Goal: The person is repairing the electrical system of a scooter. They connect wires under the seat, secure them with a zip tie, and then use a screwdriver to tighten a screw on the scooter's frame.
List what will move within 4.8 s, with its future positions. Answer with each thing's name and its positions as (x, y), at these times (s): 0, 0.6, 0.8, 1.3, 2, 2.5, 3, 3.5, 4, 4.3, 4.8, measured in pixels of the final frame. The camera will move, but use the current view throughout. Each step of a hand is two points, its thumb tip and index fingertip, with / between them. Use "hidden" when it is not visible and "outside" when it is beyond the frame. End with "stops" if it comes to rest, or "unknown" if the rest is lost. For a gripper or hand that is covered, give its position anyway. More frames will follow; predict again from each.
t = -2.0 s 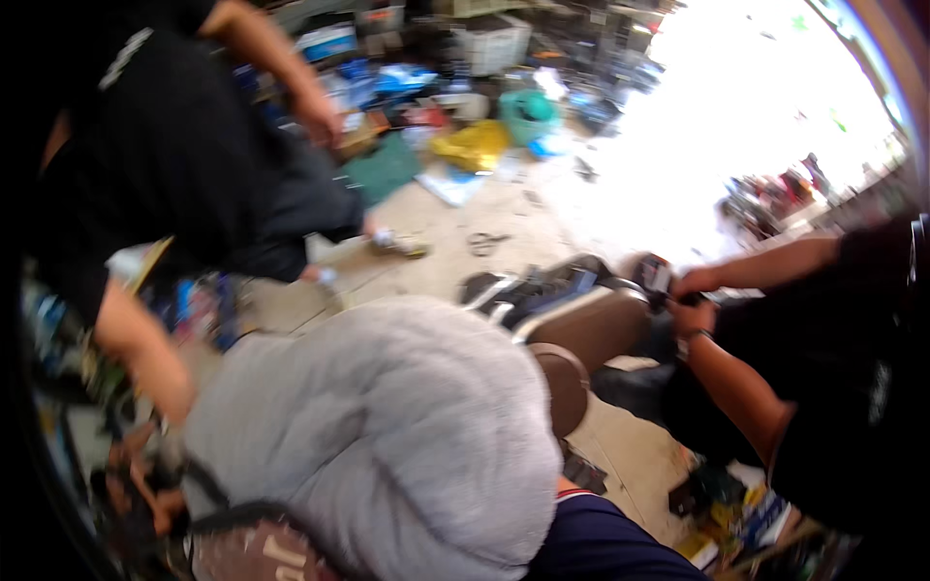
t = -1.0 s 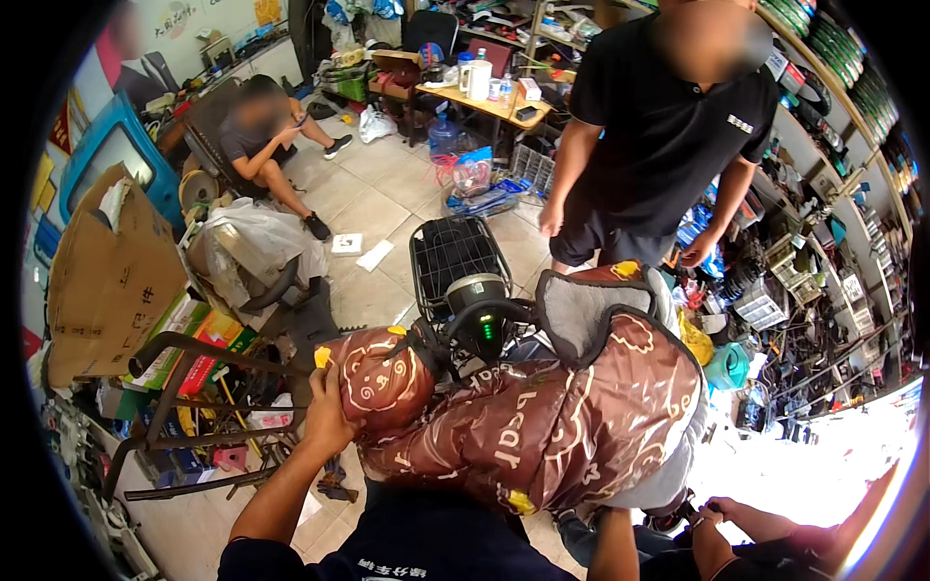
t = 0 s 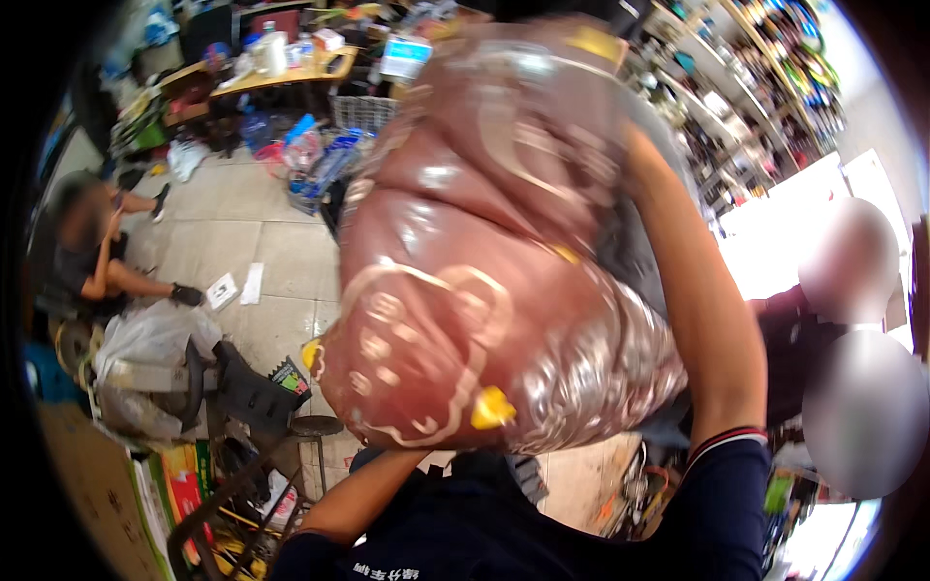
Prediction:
brown quilted scooter wind cover with bear print: (494, 261) (572, 170) (476, 150) (338, 219) stops
bundle of scooter wires and connectors: hidden hidden hidden (402, 302) (402, 302) (406, 294) (420, 294) (414, 284) stops
left hand: (487, 428)/(478, 387) outside (355, 52)/(334, 72) (448, 465)/(448, 434) (391, 319)/(380, 293) (396, 314)/(391, 283) (413, 303)/(411, 278) (409, 286)/(402, 265) (414, 284)/(408, 274) (410, 278)/(410, 268) (410, 280)/(405, 264)
right hand: (562, 120)/(543, 124) (678, 470)/(675, 445) (668, 455)/(683, 420) (491, 391)/(488, 380) (419, 342)/(426, 315) (405, 328)/(422, 297) (419, 318)/(427, 308) (404, 310)/(425, 280) (415, 326)/(427, 300) (406, 322)/(419, 289) (406, 320)/(419, 288)

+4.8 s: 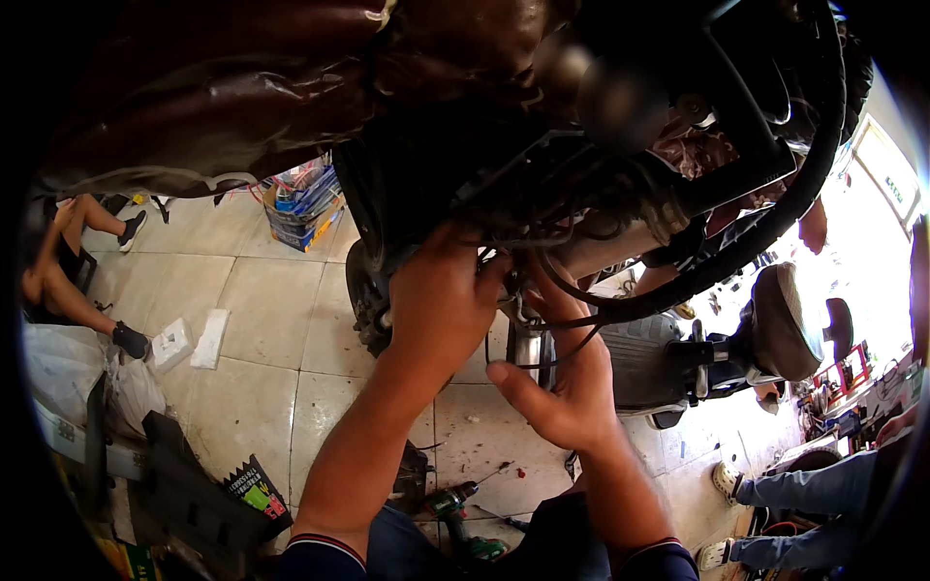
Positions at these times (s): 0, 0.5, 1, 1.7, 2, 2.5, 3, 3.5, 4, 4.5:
bundle of scooter wires and connectors: (516, 261) (506, 274) (484, 264) (505, 271) (521, 255) (531, 255) (509, 253) (527, 254) (522, 257) (530, 252)
left hand: (495, 266)/(484, 220) (490, 275)/(480, 256) (489, 266)/(488, 245) (500, 282)/(496, 239) (506, 264)/(502, 227) (513, 252)/(507, 211) (486, 294)/(490, 254) (507, 242)/(516, 220) (510, 240)/(512, 220) (513, 239)/(518, 210)
right hand: (499, 366)/(535, 264) (552, 383)/(553, 282) (508, 333)/(521, 309) (511, 326)/(523, 317) (506, 334)/(522, 315) (544, 334)/(549, 246) (538, 316)/(543, 219) (543, 328)/(538, 261) (555, 316)/(537, 219) (560, 297)/(557, 196)

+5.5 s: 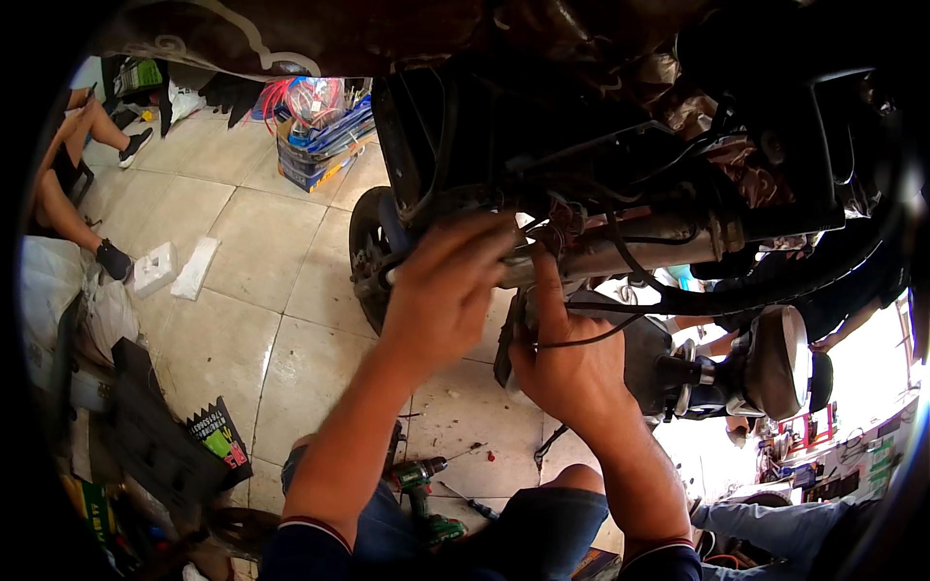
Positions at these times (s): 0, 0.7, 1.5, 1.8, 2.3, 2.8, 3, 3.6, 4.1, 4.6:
bundle of scooter wires and connectors: (545, 232) (548, 236) (533, 247) (523, 239) (521, 251) (511, 257) (518, 246) (546, 227) (570, 231) (563, 238)
left hand: (493, 267)/(505, 220) (528, 229)/(517, 195) (514, 242)/(499, 230) (488, 223)/(490, 202) (486, 213)/(496, 206) (481, 227)/(503, 198) (517, 226)/(515, 194) (558, 221)/(525, 189) (558, 233)/(563, 168) (528, 269)/(562, 210)
right hand: (533, 330)/(551, 244) (517, 362)/(556, 283) (517, 361)/(566, 280) (515, 348)/(564, 266) (506, 369)/(533, 282) (506, 379)/(528, 283) (484, 366)/(538, 273) (482, 345)/(551, 261) (473, 327)/(535, 250) (453, 315)/(476, 269)

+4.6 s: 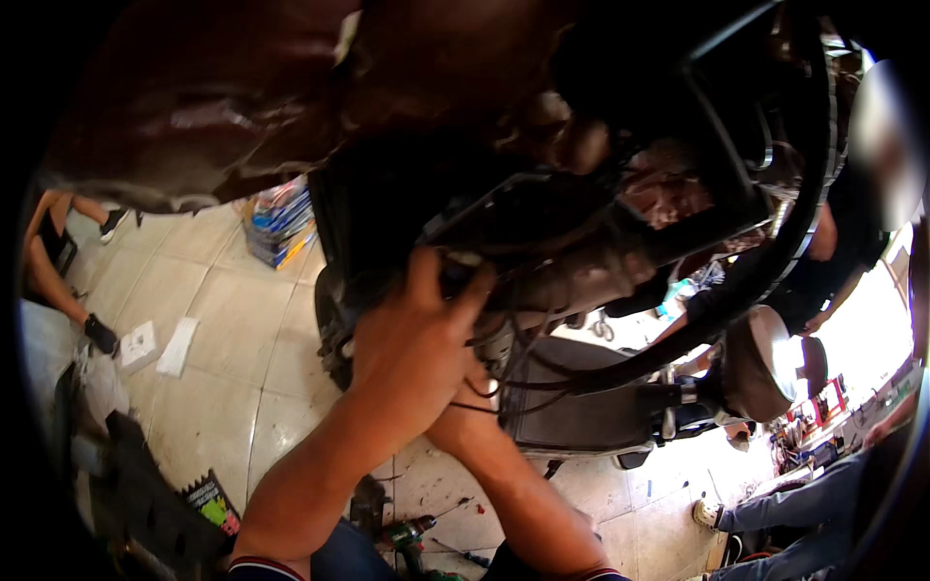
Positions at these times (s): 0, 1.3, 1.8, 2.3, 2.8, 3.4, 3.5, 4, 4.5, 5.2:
bundle of scooter wires and connectors: (487, 298) (478, 307) (475, 296) (482, 296) (438, 318) (444, 295) (444, 297) (439, 292) (480, 264) (474, 268)
left hand: (452, 333)/(473, 274) (463, 326)/(456, 269) (454, 313)/(449, 268) (454, 298)/(474, 282) (403, 341)/(403, 308) (422, 300)/(429, 270) (424, 288)/(432, 263) (429, 259)/(413, 238) (473, 269)/(507, 240) (429, 310)/(483, 288)
right hand: (400, 382)/(414, 337) (480, 400)/(501, 325) (465, 371)/(512, 272) (513, 417)/(513, 391) (445, 415)/(473, 352) (416, 344)/(487, 277) (416, 348)/(488, 279) (400, 357)/(474, 285) (406, 323)/(475, 258) (409, 328)/(448, 272)

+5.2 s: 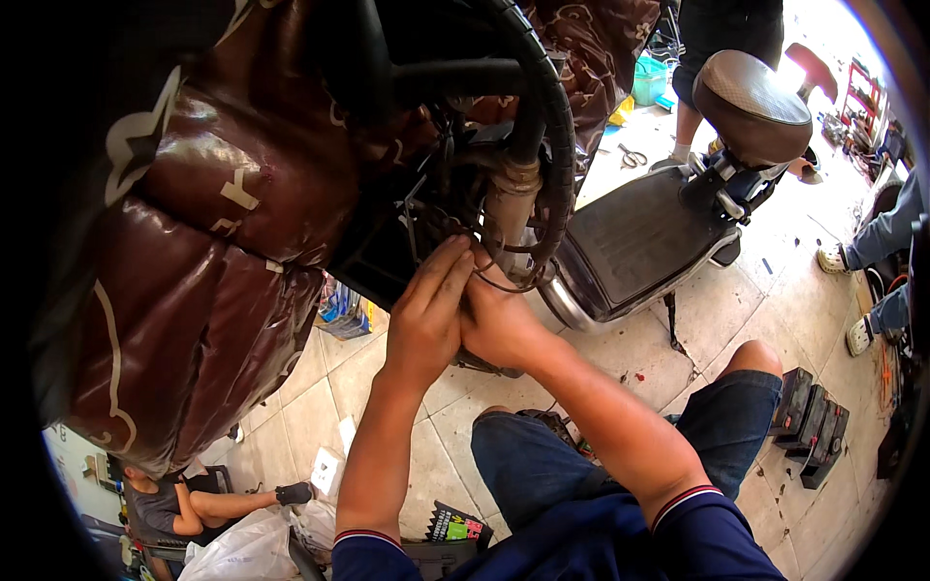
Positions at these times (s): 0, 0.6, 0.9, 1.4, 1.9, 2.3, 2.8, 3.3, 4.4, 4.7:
bundle of scooter wires and connectors: (458, 240) (447, 243) (457, 228) (460, 223) (462, 241) (461, 231) (443, 219) (455, 201) (450, 221) (465, 216)
left hand: (454, 289)/(468, 251) (453, 299)/(447, 263) (454, 279)/(472, 248) (456, 257)/(459, 213) (465, 284)/(461, 256) (461, 261)/(452, 240) (488, 253)/(465, 221) (470, 228)/(455, 221) (486, 266)/(485, 229) (474, 248)/(470, 216)
right hand: (456, 306)/(448, 253) (453, 311)/(447, 235) (452, 295)/(444, 254) (510, 310)/(529, 286) (491, 246)/(525, 227) (519, 239)/(547, 229) (449, 204)/(428, 192) (482, 171)/(482, 148) (456, 177)/(465, 165) (494, 252)/(491, 220)

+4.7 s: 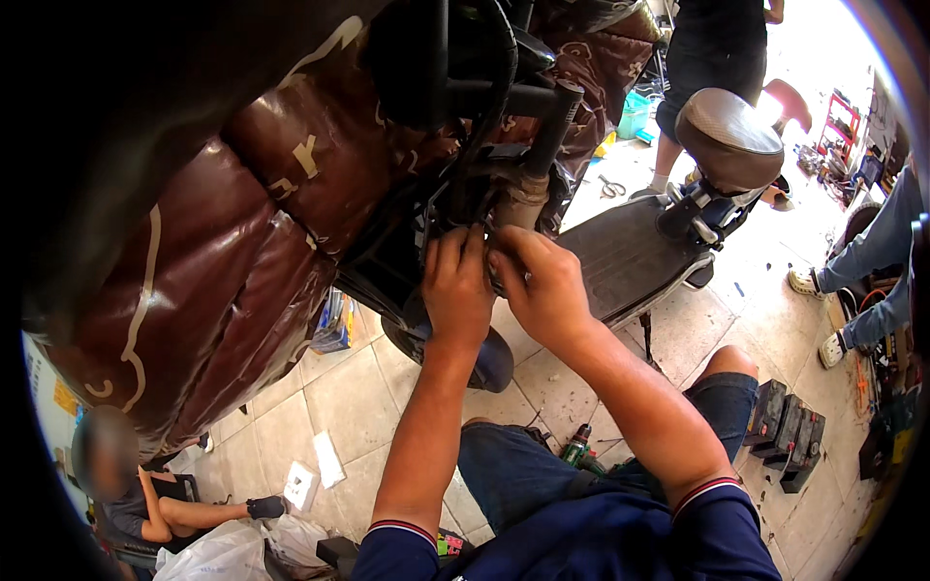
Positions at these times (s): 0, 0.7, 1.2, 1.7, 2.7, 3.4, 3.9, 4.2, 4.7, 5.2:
bundle of scooter wires and connectors: (472, 225) (453, 259) (471, 246) (434, 247) (418, 271) (458, 285) (454, 263) (453, 262) (455, 272) (459, 270)
left hand: (476, 257)/(475, 227) (436, 260)/(437, 264) (454, 254)/(444, 261) (438, 261)/(425, 258) (408, 295)/(399, 286) (445, 291)/(402, 278) (460, 279)/(452, 271) (455, 277)/(452, 267) (451, 276)/(446, 264) (455, 287)/(440, 275)
right hand: (499, 258)/(498, 229) (486, 251)/(466, 204) (519, 303)/(493, 255) (469, 336)/(449, 272) (471, 345)/(441, 278) (539, 338)/(506, 277) (501, 343)/(470, 260) (491, 341)/(468, 249) (489, 344)/(476, 268) (492, 353)/(476, 272)

